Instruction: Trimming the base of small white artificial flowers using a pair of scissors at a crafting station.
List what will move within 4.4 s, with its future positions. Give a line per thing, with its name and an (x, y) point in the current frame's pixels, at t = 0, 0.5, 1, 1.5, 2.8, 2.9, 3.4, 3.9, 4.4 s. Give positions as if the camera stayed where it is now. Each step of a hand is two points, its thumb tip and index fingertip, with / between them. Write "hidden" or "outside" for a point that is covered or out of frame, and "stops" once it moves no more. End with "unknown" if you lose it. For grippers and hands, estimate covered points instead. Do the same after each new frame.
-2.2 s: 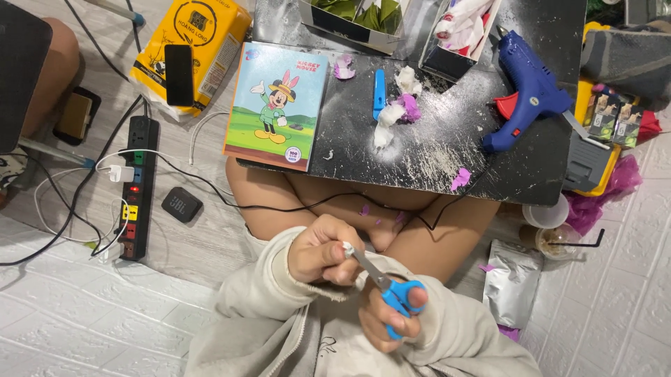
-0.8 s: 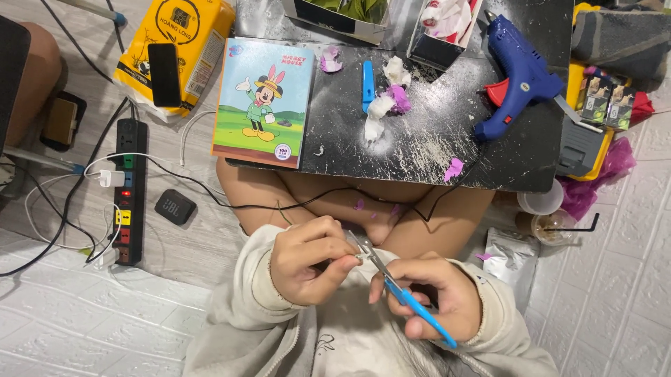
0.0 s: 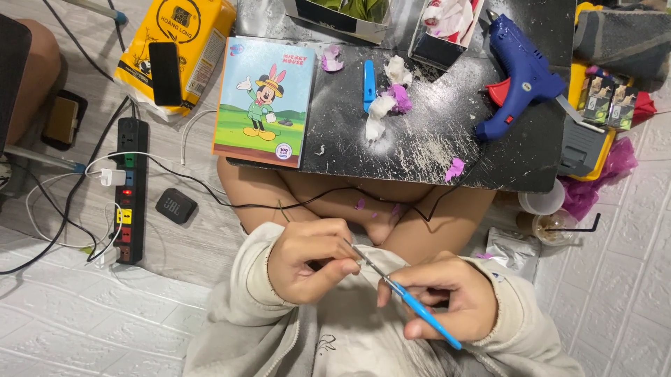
blue-handled scissors: (401, 290) (409, 281) (411, 299) (410, 291) (436, 249) (435, 246) (444, 235) (443, 242) (417, 252)
small white artificial flower: (359, 263) (366, 272) (369, 260) (367, 254) (373, 251) (370, 249) (362, 234) (359, 228) (365, 233)
left hand: (353, 265)/(352, 272) (356, 272)/(363, 282) (364, 264)/(363, 272) (361, 261)/(357, 270) (359, 268)/(363, 287) (355, 265)/(362, 285) (347, 247)/(361, 259) (354, 241)/(352, 227) (359, 242)/(356, 233)
right hand: (405, 336)/(386, 308) (398, 319)/(384, 268) (422, 347)/(389, 320) (414, 339)/(397, 315) (441, 227)/(441, 199) (447, 223)/(438, 196) (451, 223)/(442, 196) (429, 278)/(431, 216) (421, 268)/(413, 218)

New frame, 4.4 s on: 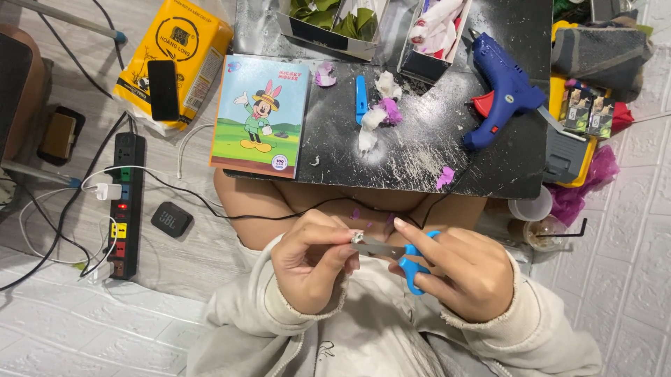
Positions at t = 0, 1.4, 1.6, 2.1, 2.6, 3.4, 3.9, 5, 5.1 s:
blue-handled scissors: (408, 254) (405, 255) (406, 254) (406, 252) (408, 248) (395, 259) (393, 245) (377, 255) (378, 256)
small white artificial flower: (358, 237) (357, 237) (358, 237) (356, 227) (362, 217) (352, 236) (342, 228) (341, 243) (339, 245)
left hand: (351, 246)/(349, 236) (354, 252)/(345, 242) (358, 254)/(348, 242) (356, 247)/(346, 236) (360, 236)/(349, 230) (353, 250)/(351, 238) (342, 243)/(348, 242) (342, 254)/(340, 257) (339, 255)/(337, 262)
right hand: (412, 271)/(403, 222) (405, 259)/(410, 222) (410, 258)/(409, 220) (409, 260)/(409, 220) (412, 255)/(414, 218) (397, 262)/(403, 225) (398, 250)/(398, 213) (378, 261)/(378, 224) (380, 260)/(377, 225)

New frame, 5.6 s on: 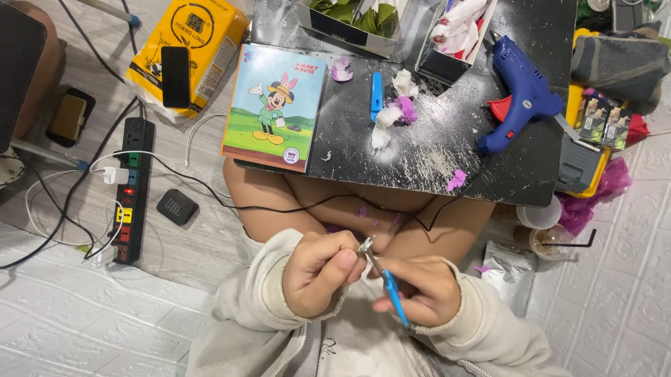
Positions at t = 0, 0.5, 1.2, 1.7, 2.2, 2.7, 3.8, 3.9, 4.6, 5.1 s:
blue-handled scissors: (387, 279) (395, 261) (401, 249) (405, 261) (398, 263) (397, 256) (396, 273) (399, 269) (400, 254) (398, 258)
small white artificial flower: (365, 246) (359, 244) (355, 234) (359, 242) (360, 242) (357, 239) (362, 253) (365, 247) (370, 240) (361, 231)
left hand: (352, 256)/(352, 277) (350, 255)/(353, 271) (348, 252)/(347, 269) (348, 256)/(349, 273) (350, 255)/(350, 273) (348, 256)/(347, 273) (347, 263)/(351, 282) (350, 260)/(358, 261) (357, 249)/(355, 238) (356, 245)/(346, 235)
right hand: (374, 309)/(373, 271) (385, 262)/(395, 239) (407, 247)/(405, 220) (394, 266)/(399, 231) (399, 266)/(392, 234) (400, 255)/(401, 226) (386, 289)/(384, 247) (389, 282)/(386, 241) (388, 255)/(399, 221) (387, 259)/(401, 223)

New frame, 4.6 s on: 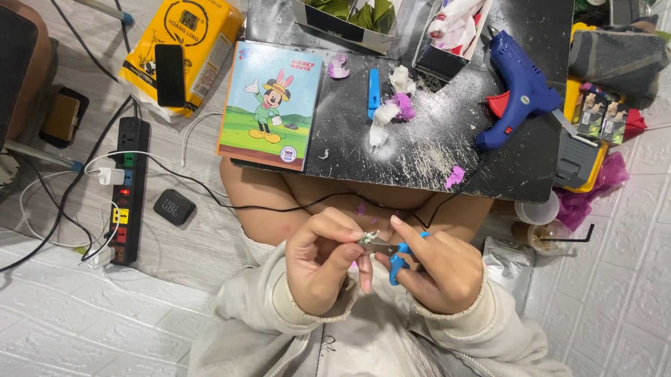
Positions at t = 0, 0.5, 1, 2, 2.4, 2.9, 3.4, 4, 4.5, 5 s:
blue-handled scissors: (398, 252) (396, 257) (394, 253) (392, 248) (389, 244) (389, 241) (386, 264) (390, 258) (394, 245) (391, 243)
small white artificial flower: (368, 239) (359, 230) (361, 228) (357, 230) (351, 222) (351, 220) (353, 224) (352, 237) (368, 239) (360, 236)
left hand: (355, 248)/(353, 237) (353, 244)/(344, 235) (355, 245)/(352, 232) (351, 251)/(347, 237) (344, 247)/(340, 229) (343, 244)/(340, 229) (340, 245)/(339, 232) (339, 254)/(339, 239) (351, 257)/(352, 242) (341, 255)/(345, 241)
right hand: (386, 253)/(397, 220) (385, 258)/(399, 221) (383, 251)/(394, 221) (395, 246)/(397, 215) (391, 247)/(395, 214) (398, 244)/(392, 211) (375, 296)/(368, 249) (368, 278)/(376, 231) (384, 242)/(397, 209) (376, 241)/(392, 205)

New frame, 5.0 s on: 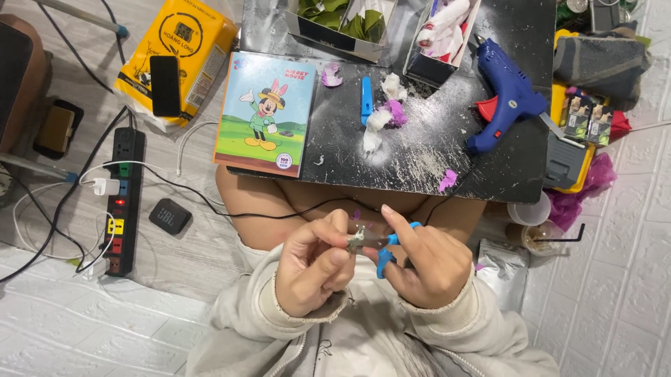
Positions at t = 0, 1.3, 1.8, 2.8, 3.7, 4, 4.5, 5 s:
blue-handled scissors: (388, 245) (378, 262) (385, 270) (379, 263) (398, 283) (414, 267) (393, 262) (389, 264)
left hand: (339, 256)/(343, 243) (338, 256)/(336, 243) (335, 254)/(338, 241) (339, 252)/(339, 238) (338, 260)/(347, 249) (340, 261)/(348, 244) (352, 265)/(350, 251) (352, 265)/(346, 251)
right hand: (373, 243)/(388, 208) (363, 262)/(370, 232) (367, 299)/(368, 258) (360, 275)/(370, 236) (384, 317)/(375, 275) (384, 293)/(394, 241) (376, 264)/(392, 229) (378, 264)/(388, 230)

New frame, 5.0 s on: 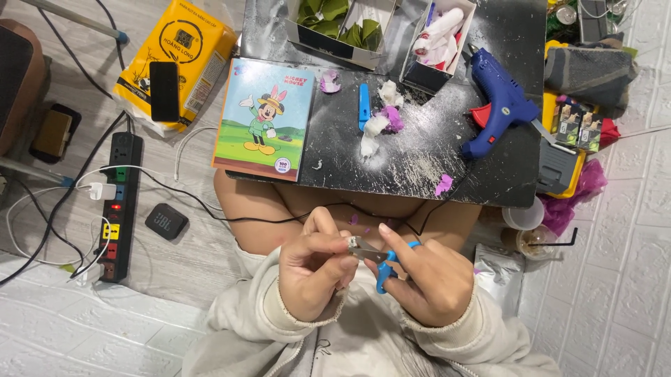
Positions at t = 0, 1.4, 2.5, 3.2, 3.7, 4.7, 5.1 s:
blue-handled scissors: (387, 261) (386, 274) (366, 259) (412, 239) (425, 234) (443, 254) (449, 248)
small white artificial flower: (352, 243) (349, 235) (341, 217) (357, 236) (365, 236) (369, 252) (380, 246)
left hand: (351, 261)/(346, 246) (341, 243)/(341, 230) (326, 242)/(328, 227) (332, 255)/(346, 235) (337, 258)/(354, 239) (328, 280)/(364, 252) (334, 271)/(366, 242)
right hand: (375, 261)/(386, 227) (378, 312)/(367, 272) (352, 281)/(356, 240) (402, 227)/(425, 203) (433, 223)/(428, 195) (482, 236)/(442, 211) (488, 233)/(450, 210)

